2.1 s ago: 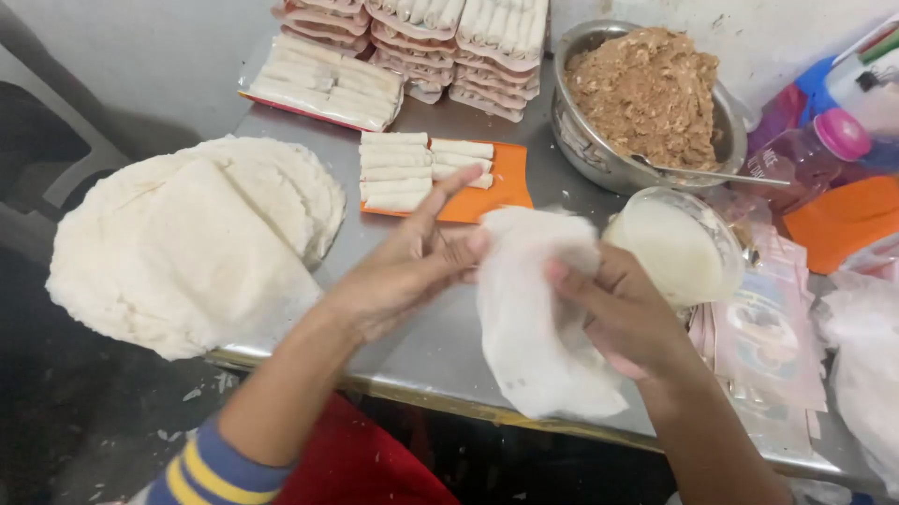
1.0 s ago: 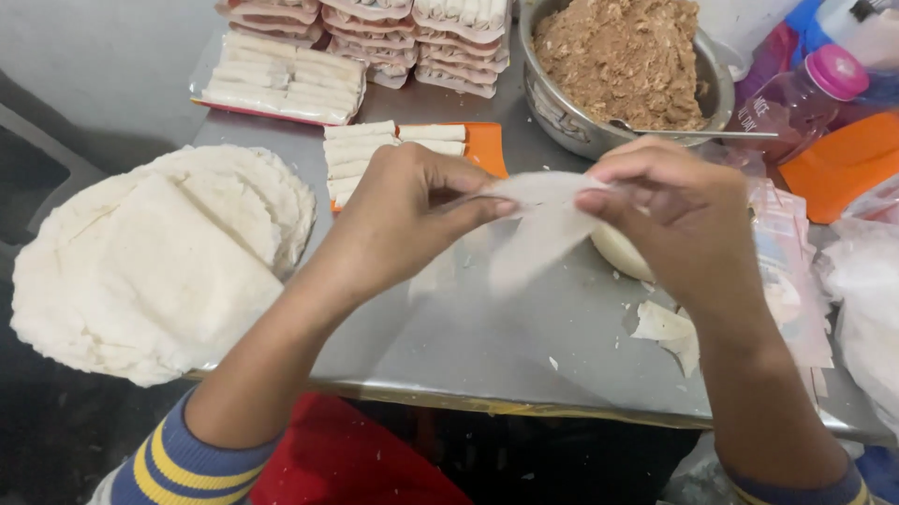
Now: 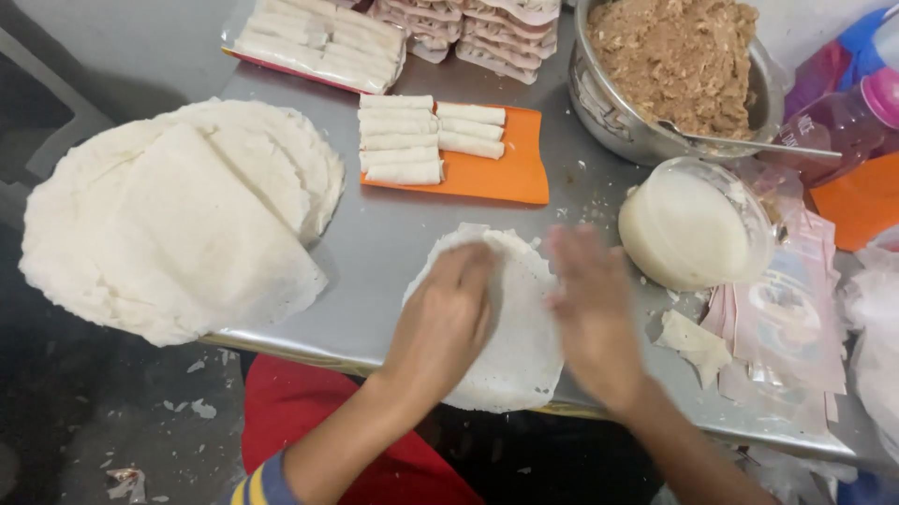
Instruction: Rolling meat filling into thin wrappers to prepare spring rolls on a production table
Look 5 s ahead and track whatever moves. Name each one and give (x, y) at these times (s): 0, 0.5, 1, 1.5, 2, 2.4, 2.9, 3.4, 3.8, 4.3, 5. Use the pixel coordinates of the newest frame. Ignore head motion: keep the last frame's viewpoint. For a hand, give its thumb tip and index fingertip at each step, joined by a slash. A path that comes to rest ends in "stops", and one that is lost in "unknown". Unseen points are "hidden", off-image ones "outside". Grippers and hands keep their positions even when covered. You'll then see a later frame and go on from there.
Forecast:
thin white spring roll wrapper: (503, 320) (485, 325) (504, 320) (496, 323) (493, 329) (514, 321) (507, 313) (496, 307) (496, 311) stops
metal fork: (751, 144) (751, 144) (751, 144) (751, 144) (751, 144) (714, 138) (736, 112) (752, 149) (565, 337) (536, 346) (583, 240)
left hand: (476, 287)/(491, 256) (455, 235)/(458, 226) (468, 254)/(472, 219) (492, 302)/(490, 253) (482, 305)/(480, 245) (518, 323)/(496, 259) (531, 340)/(514, 264) (525, 394)/(503, 311) (491, 370)/(511, 350) (478, 379)/(466, 354) (482, 405)/(489, 351)
right hand: (549, 292)/(550, 236) (504, 289)/(500, 249) (571, 267)/(596, 215) (512, 291)/(527, 234) (482, 316)/(477, 267) (706, 131)/(713, 123) (758, 116)/(735, 115) (773, 161)/(760, 161) (575, 329)/(570, 336) (551, 337)/(562, 347) (620, 254)/(600, 249)

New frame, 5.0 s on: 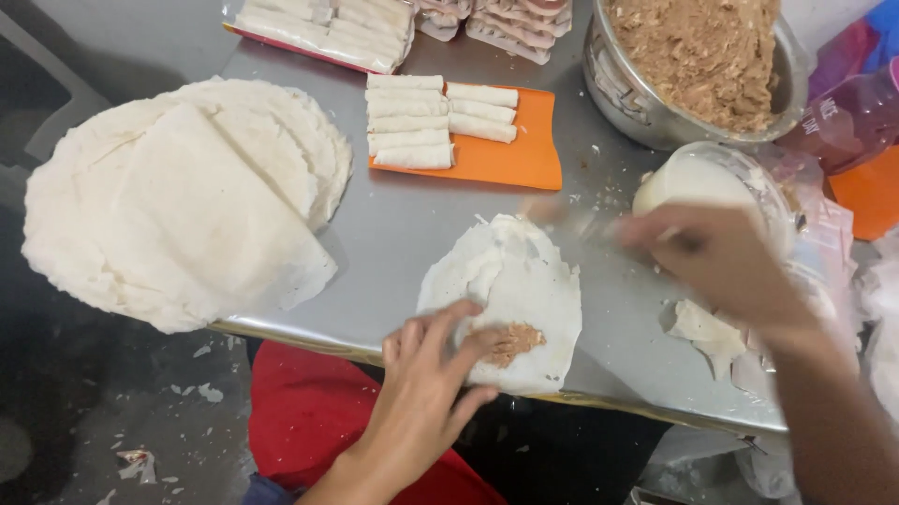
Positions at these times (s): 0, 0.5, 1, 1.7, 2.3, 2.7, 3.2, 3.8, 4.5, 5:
thin white spring roll wrapper: (503, 302) (526, 277) (500, 288) (484, 289) (504, 274) (504, 271) (505, 258) (510, 250) (502, 226) (511, 222)
metal fork: (597, 224) (771, 135) stops
left hand: (493, 390)/(500, 337) (482, 269)/(500, 241) (476, 342)/(493, 317) (426, 334)/(424, 314) (489, 326)/(497, 317) (482, 285)/(490, 272) (475, 264)/(486, 249) (487, 259)/(499, 239) (490, 231)/(501, 217) (505, 227)/(513, 199)
right hand: (634, 239)/(613, 235) (588, 186)/(576, 196) (527, 337)/(508, 320) (521, 339)/(495, 313) (493, 336)/(510, 316) (518, 280)/(509, 285) (515, 254)/(505, 260) (519, 236)/(506, 239) (512, 224)/(513, 220) (523, 242)/(527, 189)

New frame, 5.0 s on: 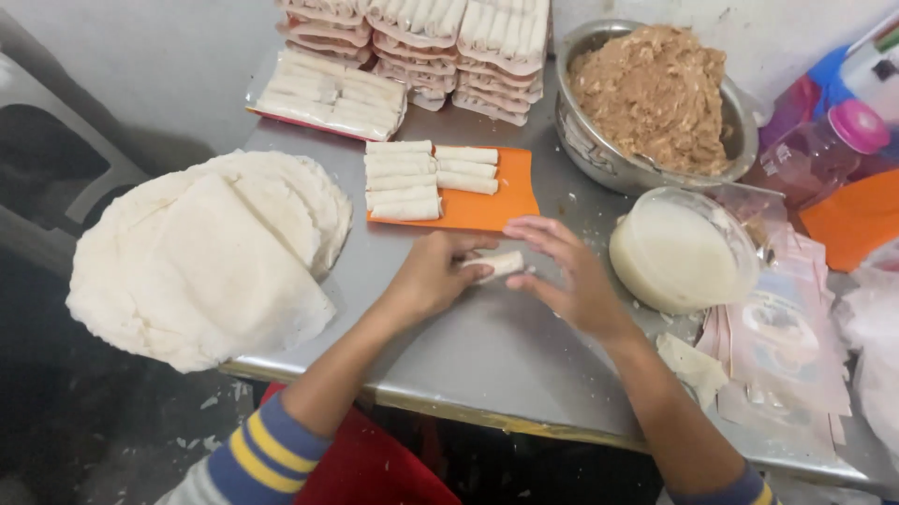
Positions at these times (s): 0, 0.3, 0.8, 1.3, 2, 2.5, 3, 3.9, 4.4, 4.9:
thin white spring roll wrapper: (494, 265) (481, 277) (466, 197) stops
thin white spring roll wrapper: (236, 264) (236, 264) (236, 264) (225, 265) (521, 236) (500, 335) (483, 346) (500, 343) (504, 343) (505, 335)
metal fork: (719, 182) (719, 182) (719, 182) (719, 182) (719, 182) (719, 182) (719, 182) (671, 168) (667, 152) (575, 343)
left hand: (489, 270)/(496, 244) (484, 299)/(486, 259) (426, 277)/(406, 215) (204, 254)/(181, 242) (500, 314)/(538, 279) (519, 386)/(504, 357) (495, 426)/(527, 416) (508, 434)/(531, 428) (510, 442)/(534, 424) (525, 386)/(538, 346)
right hand: (503, 282)/(505, 235) (496, 282)/(495, 260) (488, 197)/(489, 183) (479, 192)/(477, 180) (599, 288)/(563, 267) (722, 234)/(712, 220) (508, 323)/(492, 272) (674, 152)/(676, 162) (671, 153)/(681, 166) (578, 345)/(579, 351)

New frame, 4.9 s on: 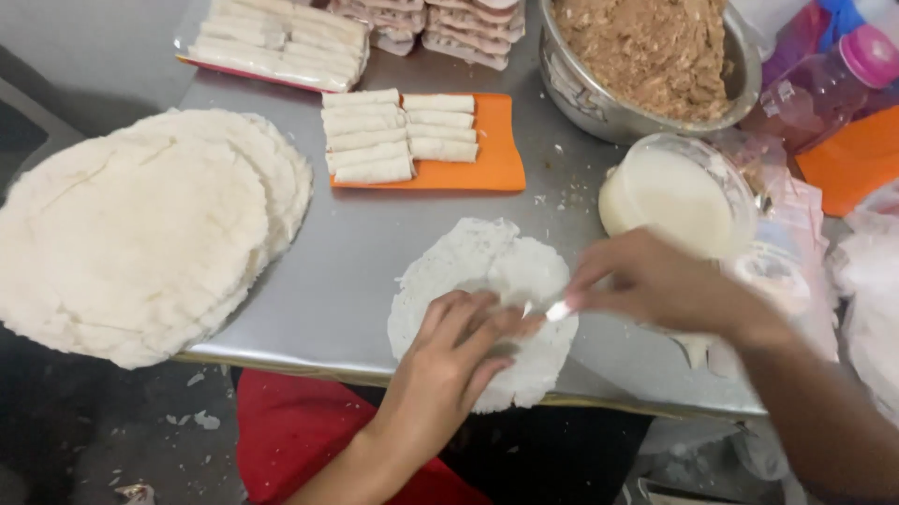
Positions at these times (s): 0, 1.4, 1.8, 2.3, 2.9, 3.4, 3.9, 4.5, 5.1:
thin white spring roll wrapper: (485, 302) (481, 310) (499, 282) (480, 282) (484, 280) (466, 285) (483, 264) (484, 256) (492, 239)
metal fork: (559, 310) (612, 159) (725, 120) stops
left hand: (506, 356)/(519, 314) (471, 401)/(471, 338) (456, 277)/(460, 250) (456, 323)/(455, 322) (422, 344)/(437, 299) (437, 362)/(480, 311) (473, 287)/(470, 281) (455, 256)/(461, 246) (470, 243)/(479, 228)
right hand: (562, 308)/(563, 314) (685, 177)/(660, 192) (639, 142)/(612, 143) (514, 315)/(498, 314) (559, 318)/(539, 308) (483, 333)/(468, 298) (484, 273)/(487, 278) (493, 243)/(495, 255) (504, 231)/(509, 228)

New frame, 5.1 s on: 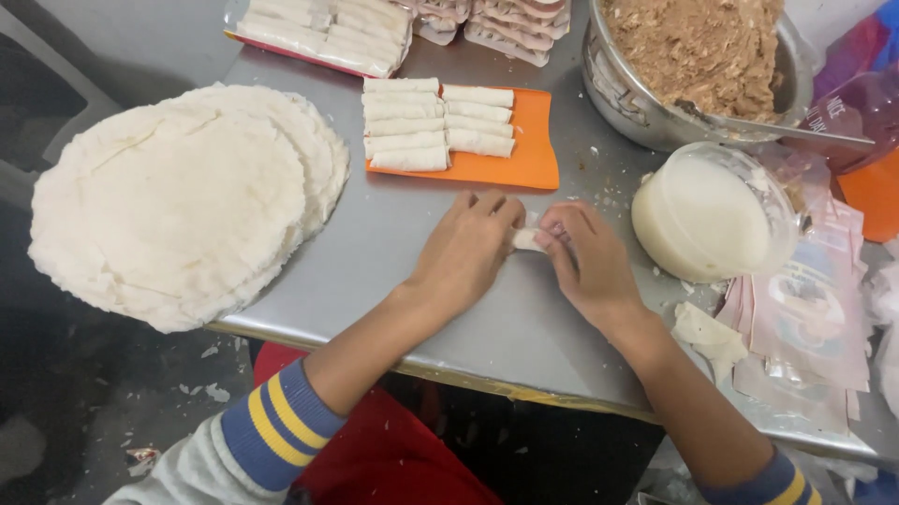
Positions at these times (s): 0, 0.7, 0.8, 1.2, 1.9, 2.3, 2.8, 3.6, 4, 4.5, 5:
thin white spring roll wrapper: (527, 240) (546, 209) (540, 218) (460, 285) (533, 237) (499, 258) (502, 157) (474, 147) (484, 148) stops
small bunch of round wrappers: (169, 215) (169, 215) (169, 215) (169, 215) (169, 215) (169, 215) (169, 215) (169, 215) (185, 211) (384, 214) (442, 258)
left hand: (504, 242)/(515, 228) (520, 215)/(525, 210) (509, 214)/(517, 213) (565, 325)/(550, 251) (531, 242)/(540, 196) (494, 269)/(501, 241) (433, 113)/(453, 79) (409, 94)/(393, 27) (126, 152)/(104, 166) (423, 226)/(469, 260) (415, 289)/(449, 323)
right hand: (540, 232)/(545, 230) (548, 214)/(542, 202) (555, 204)/(550, 190) (586, 212)/(582, 197) (560, 244)/(518, 231) (503, 264)/(500, 247) (510, 158)/(519, 145) (507, 155)/(511, 123) (577, 296)/(561, 271) (553, 467)/(536, 257) (511, 316)/(501, 277)

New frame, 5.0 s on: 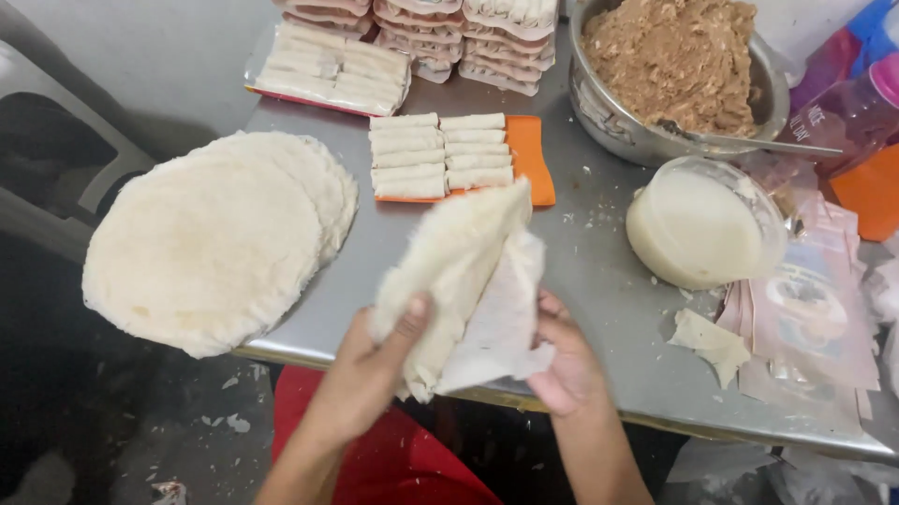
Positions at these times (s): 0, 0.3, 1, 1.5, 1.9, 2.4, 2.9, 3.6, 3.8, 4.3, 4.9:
thin white spring roll wrapper: (499, 320) (591, 322) (526, 283) (513, 334) (487, 328) (524, 337) (501, 317) (507, 319) stops
small bunch of round wrappers: (447, 274) (441, 271) (281, 254) stops
metal fork: (751, 143) (751, 143) (751, 143) (751, 143) (751, 143) (751, 143) (751, 143) (756, 117) (742, 136) (576, 333) (555, 339)
left hand: (423, 299)/(455, 330) (340, 277)/(343, 281) (466, 310)/(490, 256) (555, 408)/(567, 341) (520, 458)/(563, 389) (486, 321)/(483, 265) (533, 432)/(559, 356) (520, 406)/(557, 379) (525, 449)/(547, 395) (518, 361)/(526, 349) (501, 377)/(496, 341)
right hand: (514, 323)/(502, 288) (618, 283)/(622, 258) (552, 433)/(507, 360) (699, 238)/(657, 218) (496, 293)/(492, 279) (571, 297)/(569, 304) (515, 312)/(481, 285) (750, 107)/(754, 114) (749, 130)/(752, 135) (597, 325)/(602, 342) (588, 334)/(591, 340)

